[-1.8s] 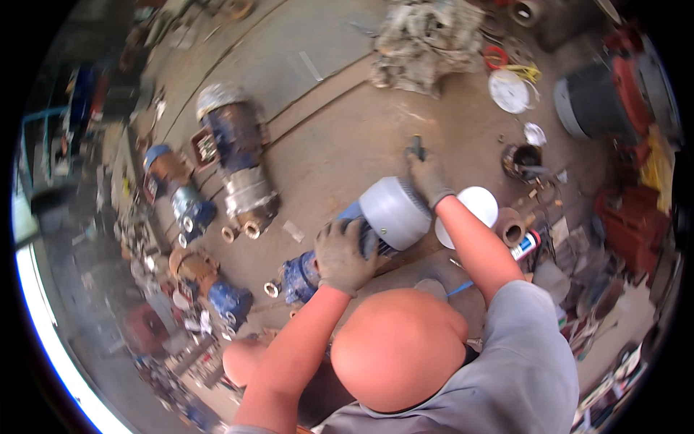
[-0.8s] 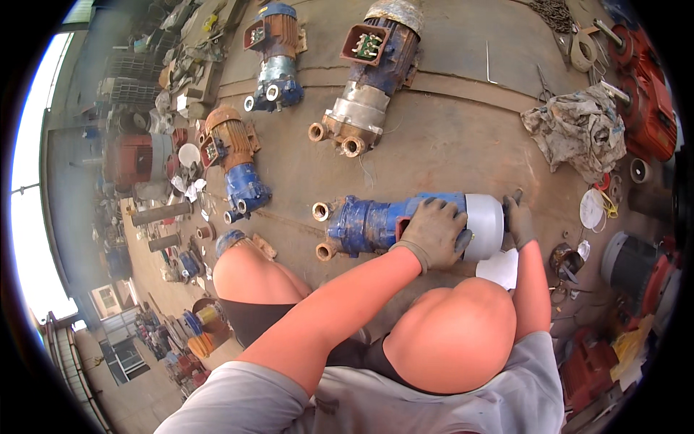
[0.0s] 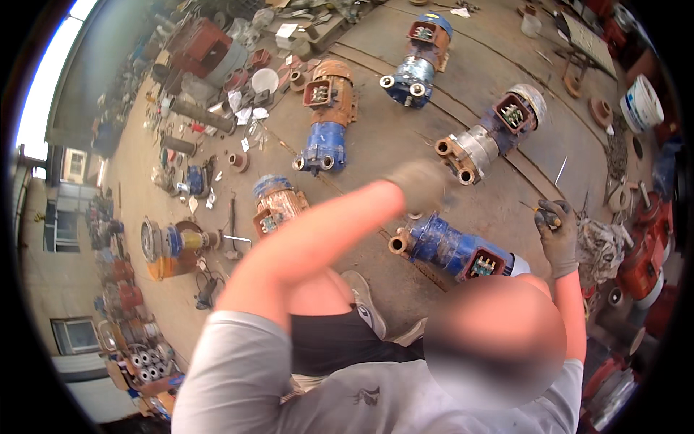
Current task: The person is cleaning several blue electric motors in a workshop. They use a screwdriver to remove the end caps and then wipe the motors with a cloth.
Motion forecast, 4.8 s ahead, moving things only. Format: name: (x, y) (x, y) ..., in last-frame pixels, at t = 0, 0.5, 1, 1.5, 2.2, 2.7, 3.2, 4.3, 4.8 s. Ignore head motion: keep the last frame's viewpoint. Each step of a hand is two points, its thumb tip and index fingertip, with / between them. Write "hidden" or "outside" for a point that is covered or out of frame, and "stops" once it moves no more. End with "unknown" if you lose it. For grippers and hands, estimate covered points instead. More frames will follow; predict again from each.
green and yellow screwdriver: (543, 214) (487, 149) (403, 202) (393, 148) (219, 74) (267, 151) (269, 164) (280, 171) (276, 178)
left hand: (445, 203)/(450, 183) (273, 207)/(262, 203) (275, 212)/(260, 208) (279, 208)/(264, 206) (258, 215)/(265, 225) (262, 229)/(267, 235) (266, 225)/(268, 230) (262, 209)/(261, 217) (261, 207)/(263, 218)
right hand: (541, 215)/(546, 203) (473, 153)/(468, 127) (401, 205)/(405, 192) (386, 154)/(397, 152) (215, 79)/(225, 76) (265, 144)/(269, 147) (266, 160)/(269, 163) (276, 164)/(279, 169) (264, 179)/(272, 178)

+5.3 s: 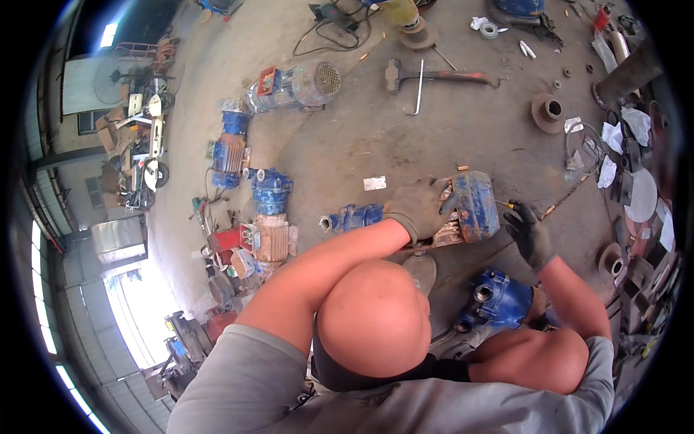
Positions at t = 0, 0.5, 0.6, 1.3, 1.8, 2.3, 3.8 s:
green and yellow screwdriver: (513, 207) (518, 174) (524, 183) (493, 172) (514, 211) (505, 169) (565, 394)
left hand: (453, 201)/(441, 185) (458, 200)/(443, 186) (458, 199)/(443, 186) (447, 200)/(441, 184) (446, 199)/(441, 186) (452, 199)/(447, 185) (605, 312)/(605, 290)
right hand: (531, 199)/(520, 201) (520, 152)/(518, 166) (534, 165)/(529, 173) (494, 162)/(495, 174) (526, 204)/(517, 205) (502, 162)/(505, 174) (574, 399)/(575, 393)

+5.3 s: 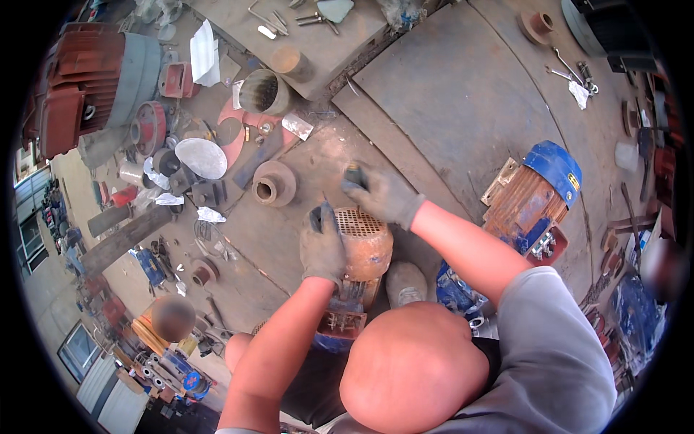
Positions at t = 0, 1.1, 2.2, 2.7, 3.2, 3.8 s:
green and yellow screwdriver: (354, 182) (346, 154) (385, 196) (377, 195) (353, 194) (374, 192)
right hand: (347, 187)/(352, 179) (337, 156)/(352, 154) (390, 182)/(386, 183) (367, 196)/(368, 188) (336, 181)/(352, 181) (366, 194)/(368, 187)

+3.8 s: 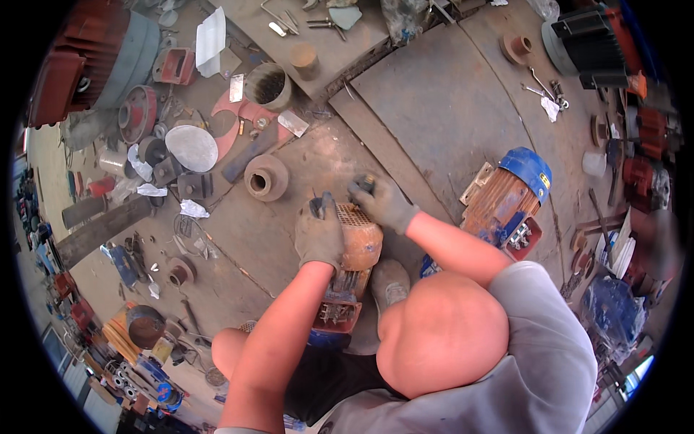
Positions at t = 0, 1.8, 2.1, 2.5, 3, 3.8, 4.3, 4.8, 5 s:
green and yellow screwdriver: (363, 189) (330, 171) (360, 177) (322, 178) (356, 187) (327, 178) (345, 94) (384, 182) (386, 182)
right hand: (356, 190)/(357, 185) (321, 170)/(333, 170) (351, 167)/(353, 171) (316, 182)/(328, 181) (346, 187)/(353, 185) (320, 179)/(330, 178) (333, 101)/(340, 104) (390, 158)/(386, 163) (396, 161)/(391, 165)

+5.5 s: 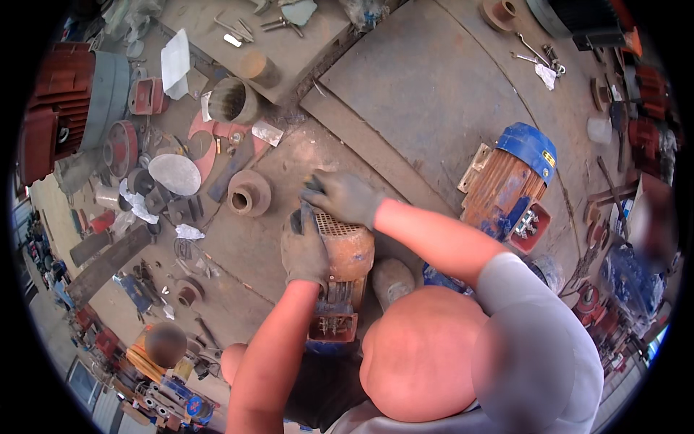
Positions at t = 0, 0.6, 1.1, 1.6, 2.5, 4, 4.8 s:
green and yellow screwdriver: (314, 187) (352, 185) (308, 182) (358, 198) (421, 248) (567, 301) (553, 271)
left hand: (309, 209)/(305, 212) (306, 207)/(306, 214) (308, 206)/(306, 211) (308, 204)/(308, 211) (296, 184)/(299, 188) (298, 177)/(291, 183) (516, 129)/(485, 111)
right hand: (309, 196)/(316, 188) (345, 169)/(347, 175) (304, 188)/(317, 184) (354, 191)/(353, 191) (400, 256)/(421, 228) (560, 303)/(572, 296) (548, 271)/(554, 263)

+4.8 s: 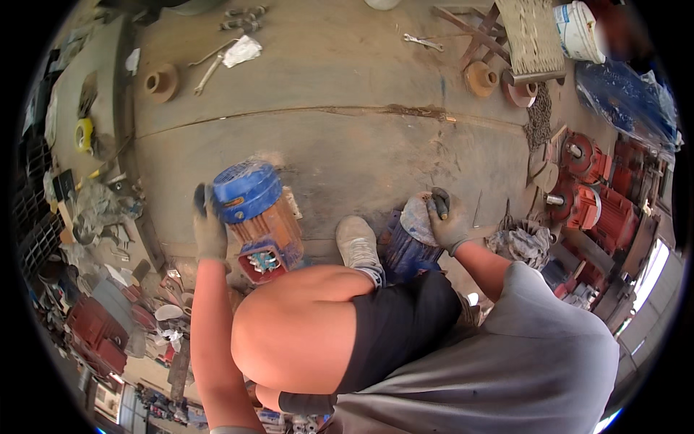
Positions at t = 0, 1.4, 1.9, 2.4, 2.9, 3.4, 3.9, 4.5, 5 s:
green and yellow screwdriver: (439, 205) (469, 197) (429, 177) (436, 170) (465, 196) (447, 164) (452, 184) (469, 181) (422, 172)
left hand: (212, 195)/(202, 192) (224, 157)/(218, 165) stops
right hand: (431, 209)/(437, 194) (468, 190)/(468, 190) (426, 181)/(432, 183) (434, 172)/(438, 175) (455, 195)/(457, 194) (440, 165)/(443, 172) (442, 189)/(446, 190) (462, 176)/(459, 182) (425, 181)/(433, 183)

